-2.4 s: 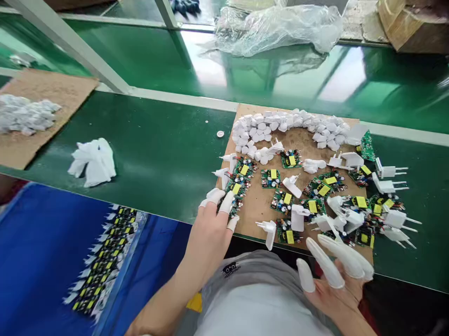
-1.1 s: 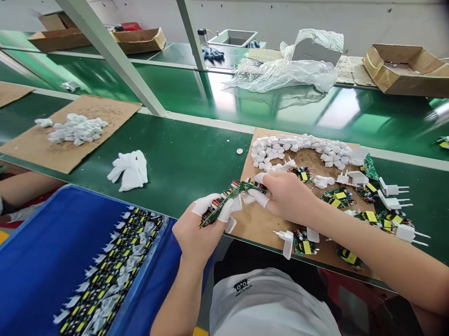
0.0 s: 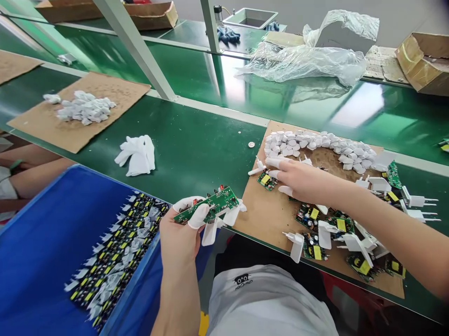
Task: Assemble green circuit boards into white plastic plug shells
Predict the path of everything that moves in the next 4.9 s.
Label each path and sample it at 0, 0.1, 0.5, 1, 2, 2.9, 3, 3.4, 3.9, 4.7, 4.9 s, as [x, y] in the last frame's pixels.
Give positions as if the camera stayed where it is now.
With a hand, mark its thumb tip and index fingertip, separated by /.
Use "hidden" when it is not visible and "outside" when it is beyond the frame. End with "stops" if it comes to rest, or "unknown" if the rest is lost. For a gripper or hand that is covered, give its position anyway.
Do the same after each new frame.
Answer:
green circuit board with white plug: [222, 201] [228, 201] [270, 195] [296, 178] [275, 209] stops
green circuit board with white plug: [191, 214] [196, 211] [241, 203] [208, 198] [255, 219] [259, 220] [259, 220] [259, 220] hidden hidden hidden
green circuit board with white plug: [393, 171] [393, 171] [393, 171] [393, 171] [397, 171] outside outside [320, 229] [259, 209] [270, 218] [267, 216]
green circuit board with white plug: [396, 182] [396, 182] [396, 182] [396, 182] [394, 184] outside outside [363, 238] [442, 224] [409, 195] [404, 190]
left hand: [213, 200]/[198, 203] [218, 200]/[204, 203] [248, 204]/[240, 194] [217, 200]/[212, 187] [248, 227]/[256, 214] [325, 242]/[326, 221] [338, 246]/[333, 220] [327, 233]/[309, 223] [263, 196]/[266, 208] [277, 208]/[276, 204] [271, 205]/[271, 202]
right hand: [282, 182]/[272, 182] [280, 188]/[266, 181] [270, 197]/[277, 202] [298, 176]/[297, 194] [382, 169]/[388, 165] outside outside [370, 241]/[360, 216] [426, 228]/[424, 210] [362, 188]/[347, 188] [338, 177]/[324, 177]

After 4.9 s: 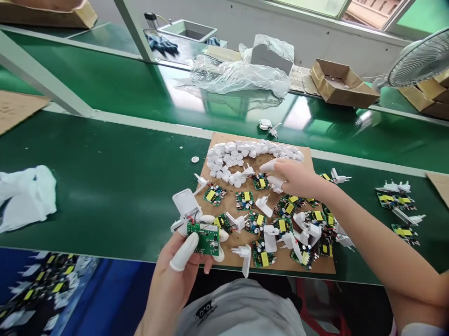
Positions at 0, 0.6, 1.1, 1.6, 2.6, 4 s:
green circuit board with white plug: [204, 238] [166, 240] [159, 243] [163, 244] [158, 250] [256, 264]
small white putty pad: hidden hidden hidden hidden [239, 176] [258, 260]
left hand: [200, 228]/[208, 222] [184, 227]/[196, 223] [181, 229]/[193, 223] [186, 230]/[198, 223] [187, 231]/[197, 225] [264, 262]/[261, 237]
right hand: [275, 180]/[266, 181] [267, 163]/[262, 166] [250, 179]/[244, 181] [253, 182]/[244, 181] [246, 181]/[238, 179] [256, 265]/[250, 229]

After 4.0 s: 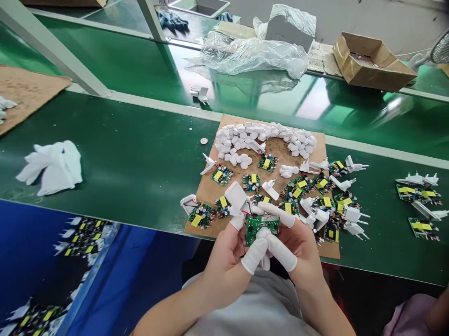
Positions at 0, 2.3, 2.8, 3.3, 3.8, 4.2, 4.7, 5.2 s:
small white putty pad: [264, 234] [257, 227] [260, 235] [259, 236] [258, 229] [260, 234] stops
left hand: [269, 235]/[267, 215] [245, 215]/[254, 202] [266, 240]/[270, 211] [254, 226]/[263, 208] [251, 215]/[258, 200] [252, 221]/[264, 207] [253, 228]/[265, 210] [254, 229]/[271, 216]
right hand: [261, 238]/[257, 206] [253, 237]/[248, 209] [263, 225]/[253, 217] [255, 224]/[250, 219] [251, 240]/[247, 212] [263, 236]/[253, 214] [259, 245]/[252, 214] [261, 244]/[251, 217]

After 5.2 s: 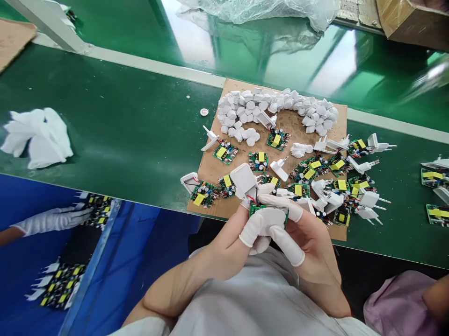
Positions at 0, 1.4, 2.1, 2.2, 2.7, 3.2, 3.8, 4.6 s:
green circuit board with white plug: [269, 219] [262, 214] [263, 218] [264, 217] [254, 218] [238, 211] [235, 206] [230, 205]
left hand: [264, 213]/[281, 199] [251, 212]/[259, 182] unknown
right hand: [270, 228]/[259, 199] [263, 226]/[257, 197] [267, 208]/[253, 206] [269, 214]/[256, 203] [277, 234]/[268, 195] [267, 139]/[253, 142] [262, 142]/[257, 148] [270, 138]/[262, 139]

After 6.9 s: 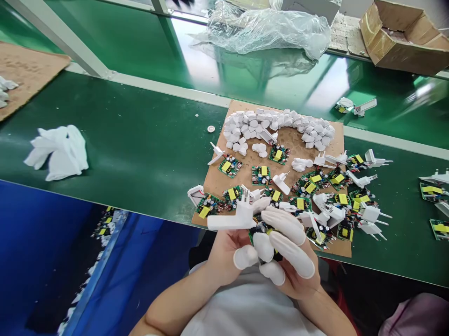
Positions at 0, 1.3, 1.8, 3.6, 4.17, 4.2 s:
green circuit board with white plug: [265, 240] [262, 238] [265, 240] [334, 104] [363, 98] [363, 98]
left hand: [256, 246]/[263, 212] [250, 232]/[254, 230] [250, 236]/[274, 233] [208, 225]/[215, 199] [191, 254]/[196, 229] [188, 257]/[193, 232]
right hand: [262, 266]/[268, 235] [263, 268]/[257, 225] [259, 262]/[250, 238] [320, 106]/[324, 101] [243, 158]/[243, 151] [240, 158]/[242, 149]

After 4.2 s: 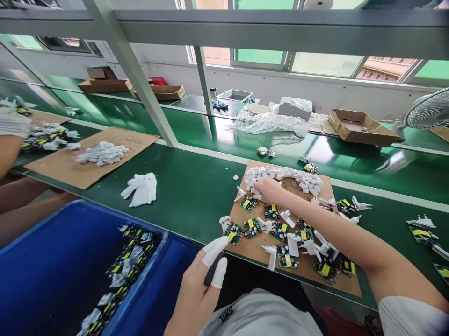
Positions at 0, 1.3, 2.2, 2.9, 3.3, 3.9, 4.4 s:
green circuit board with white plug: [251, 227] [284, 264] [304, 253] [303, 258] [304, 263] [298, 258] [300, 253]
small white putty pad: [257, 193] [294, 267] [309, 256] [310, 263] [307, 261] [301, 257] [302, 253]
left hand: [224, 261]/[229, 243] [285, 265]/[286, 249] [316, 251]/[308, 231] [307, 252]/[306, 243] unknown
right hand: [255, 198]/[256, 192] [295, 269]/[294, 263] [313, 263]/[305, 244] [318, 266]/[303, 245] [315, 258]/[303, 238] [298, 260]/[296, 240] [303, 253]/[295, 242]

